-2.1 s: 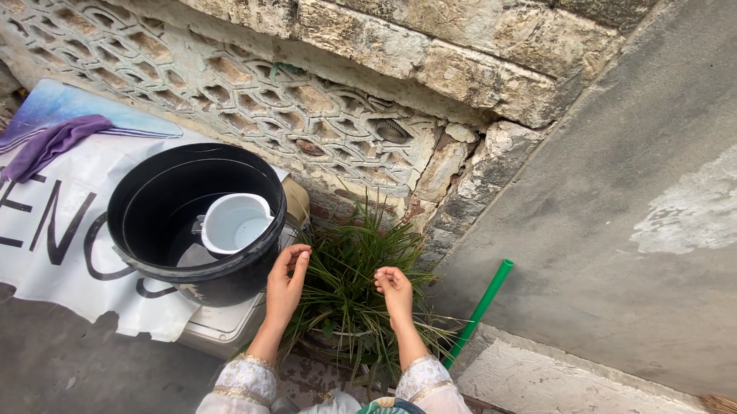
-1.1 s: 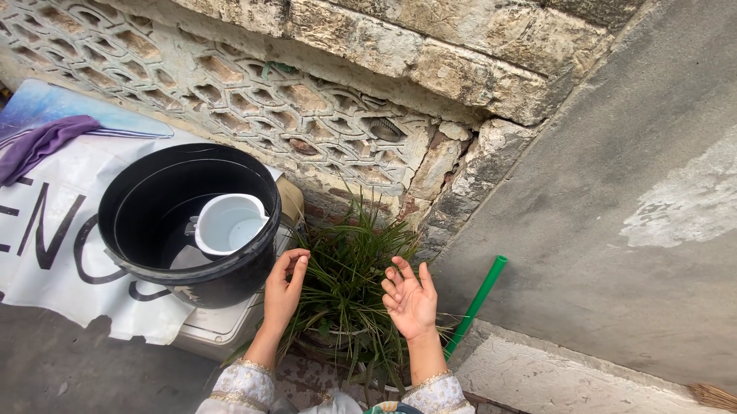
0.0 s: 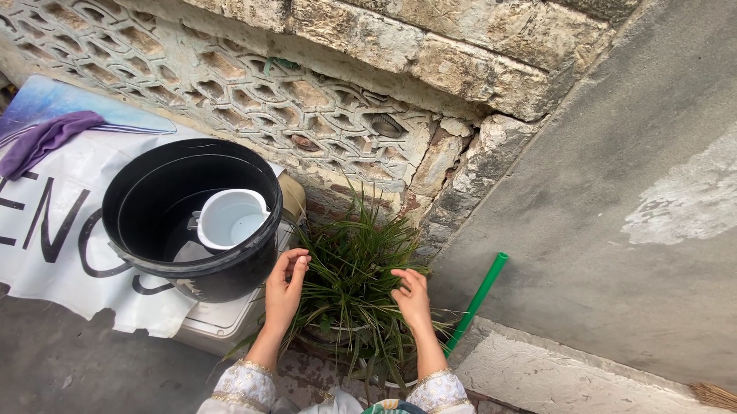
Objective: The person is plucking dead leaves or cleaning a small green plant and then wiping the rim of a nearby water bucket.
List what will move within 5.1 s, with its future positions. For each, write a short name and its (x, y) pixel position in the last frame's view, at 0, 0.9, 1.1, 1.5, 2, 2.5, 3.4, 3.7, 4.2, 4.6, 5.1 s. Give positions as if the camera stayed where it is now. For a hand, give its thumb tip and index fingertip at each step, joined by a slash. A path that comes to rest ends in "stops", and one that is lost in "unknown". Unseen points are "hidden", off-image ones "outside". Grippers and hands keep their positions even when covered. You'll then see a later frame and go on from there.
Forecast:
left hand: (304, 260)/(307, 253) (354, 302)/(351, 273) (351, 300)/(351, 289) (353, 297)/(352, 295) (355, 293)/(354, 291) (357, 287)/(356, 286) (321, 258)/(321, 256) (314, 248)/(318, 244) (317, 261)/(321, 256) (323, 291)/(327, 297) (332, 289)/(334, 292)
right hand: (394, 290)/(394, 272) (359, 291)/(358, 288) (356, 297)/(357, 292) (357, 299)/(359, 296) (359, 296)/(361, 294) (361, 293)/(364, 291) (408, 287)/(406, 285) (405, 283)/(401, 283) (388, 289)/(386, 286) (393, 289)/(388, 286) (366, 297)/(372, 300)

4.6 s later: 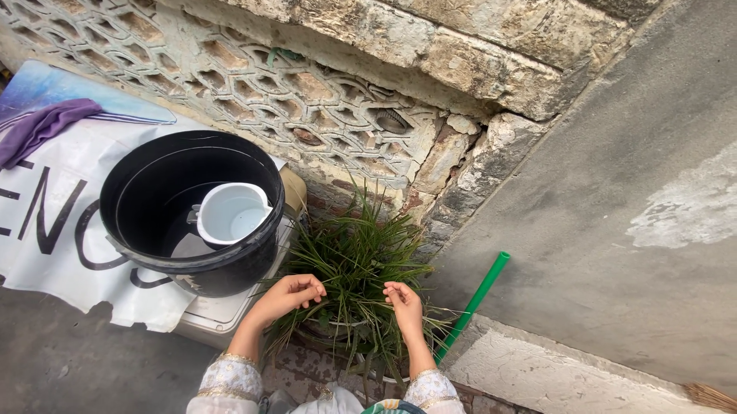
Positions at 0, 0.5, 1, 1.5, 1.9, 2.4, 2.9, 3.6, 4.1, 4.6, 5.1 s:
left hand: (319, 290)/(323, 296) (328, 288)/(331, 291) (312, 302)/(314, 304) (321, 296)/(325, 298) (338, 322)/(341, 327) (365, 317)/(368, 308) (367, 301)/(372, 285) (360, 347)/(360, 331) (361, 328)/(366, 315) (326, 292)/(335, 292) (322, 343)/(327, 345)
right hand: (389, 287)/(384, 284) (362, 295)/(368, 297) (360, 297)/(367, 294) (373, 290)/(374, 291) (422, 267)/(419, 272) (442, 299)/(443, 298) (414, 296)/(423, 285) (396, 276)/(405, 278) (422, 263)/(423, 264) (449, 261)/(440, 260) (423, 281)/(417, 293)

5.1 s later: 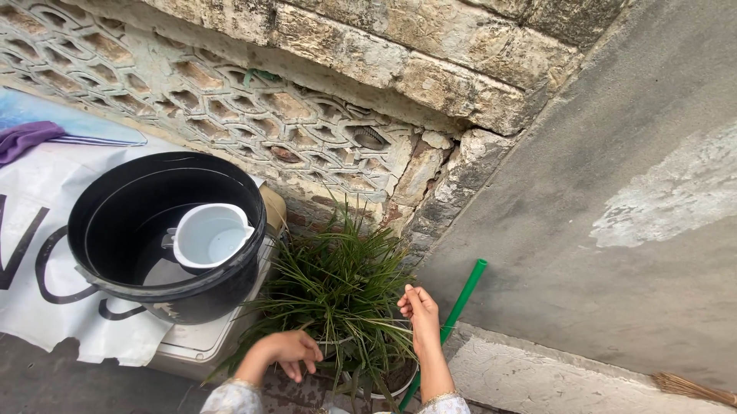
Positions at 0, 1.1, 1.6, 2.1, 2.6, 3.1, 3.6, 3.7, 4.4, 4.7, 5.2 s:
left hand: (315, 357)/(320, 358) (340, 247)/(338, 236) (356, 240)/(356, 229) (381, 229)/(382, 211) (373, 228)/(370, 224) (370, 234)/(368, 231) (362, 253)/(361, 249) (363, 254)/(363, 249) (364, 256)/(363, 251) (364, 254)/(363, 251) (367, 248)/(363, 238)
right hand: (410, 286)/(405, 299) (435, 309)/(433, 312) (430, 307)/(427, 308) (471, 349)/(468, 347) outside (511, 412)/(511, 409) (407, 274)/(406, 271) (387, 262)/(387, 258) (370, 259)/(373, 256) (369, 256)/(372, 254) (377, 266)/(378, 262)

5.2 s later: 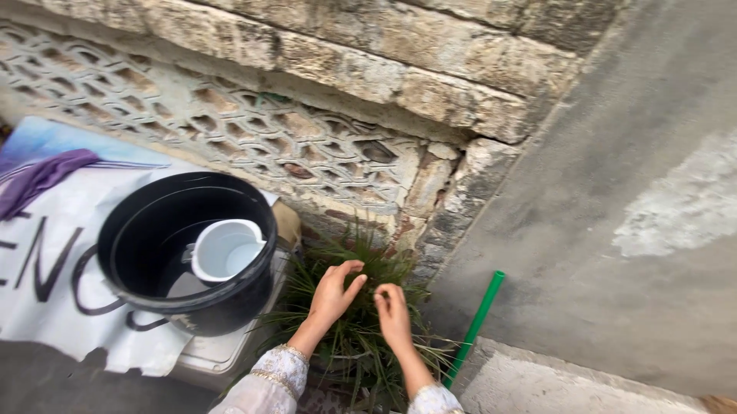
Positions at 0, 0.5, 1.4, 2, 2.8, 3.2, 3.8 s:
left hand: (362, 277)/(360, 266) (256, 228)/(249, 234) (243, 272)/(236, 276) (274, 206)/(265, 208) (399, 254)/(403, 258) (376, 268)/(383, 265) (318, 225)/(328, 209)
right hand: (376, 295)/(378, 291) (419, 328)/(415, 321) (434, 344)/(427, 342) (414, 345)/(408, 344) (394, 258)/(390, 251) (389, 274)/(387, 266) (402, 310)/(402, 299)

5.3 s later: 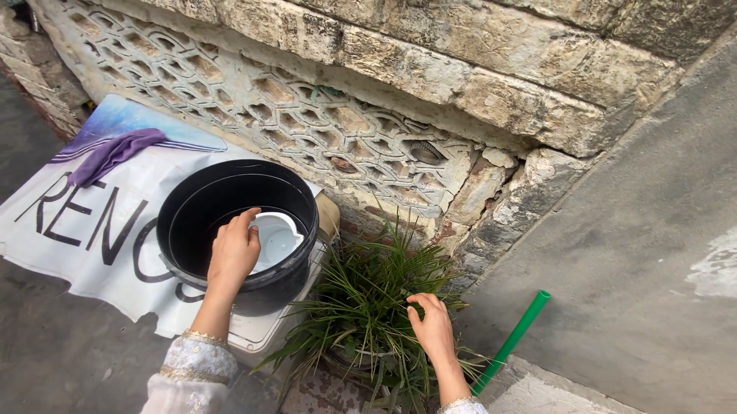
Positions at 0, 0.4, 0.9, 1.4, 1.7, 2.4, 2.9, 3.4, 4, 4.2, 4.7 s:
left hand: (255, 227)/(257, 209) (258, 228)/(260, 215) (255, 234)/(246, 239) (260, 246)/(254, 248) (269, 219)/(263, 223) (349, 210)/(343, 221) (345, 248)/(339, 258) (351, 236)/(353, 219) (240, 217)/(224, 187) (231, 226)/(216, 200) (228, 228)/(228, 209)
right hand: (410, 309)/(411, 300) (410, 311)/(409, 303) (423, 326)/(423, 319) (433, 342)/(433, 336) (430, 346)/(428, 338) (433, 346)/(429, 338) (434, 349)/(431, 341) (431, 352)/(427, 346) (455, 327)/(468, 335) (453, 320)/(462, 322) (404, 303)/(407, 287)

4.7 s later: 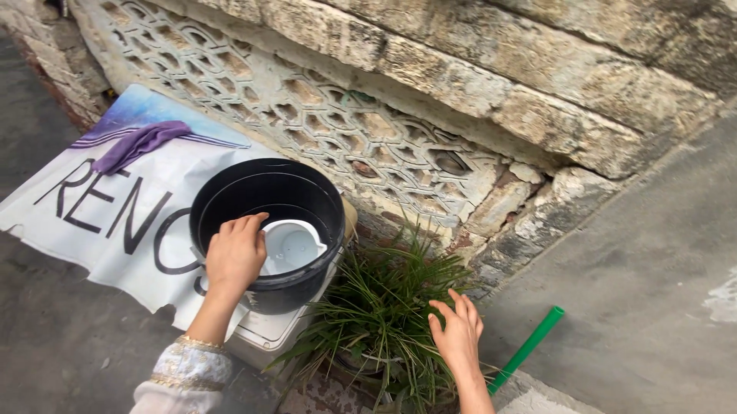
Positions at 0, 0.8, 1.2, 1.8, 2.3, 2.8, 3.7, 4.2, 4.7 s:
left hand: (263, 233)/(264, 214) (262, 230)/(273, 210) (264, 225)/(275, 212) (255, 225)/(260, 216) (249, 223)/(254, 215) (240, 225)/(241, 219) (272, 240)/(275, 217) (280, 233)/(286, 214) (282, 236)/(285, 222)
right hand: (430, 319)/(432, 302) (357, 292)/(359, 276) outside/(465, 409) outside outside outside outside outside outside

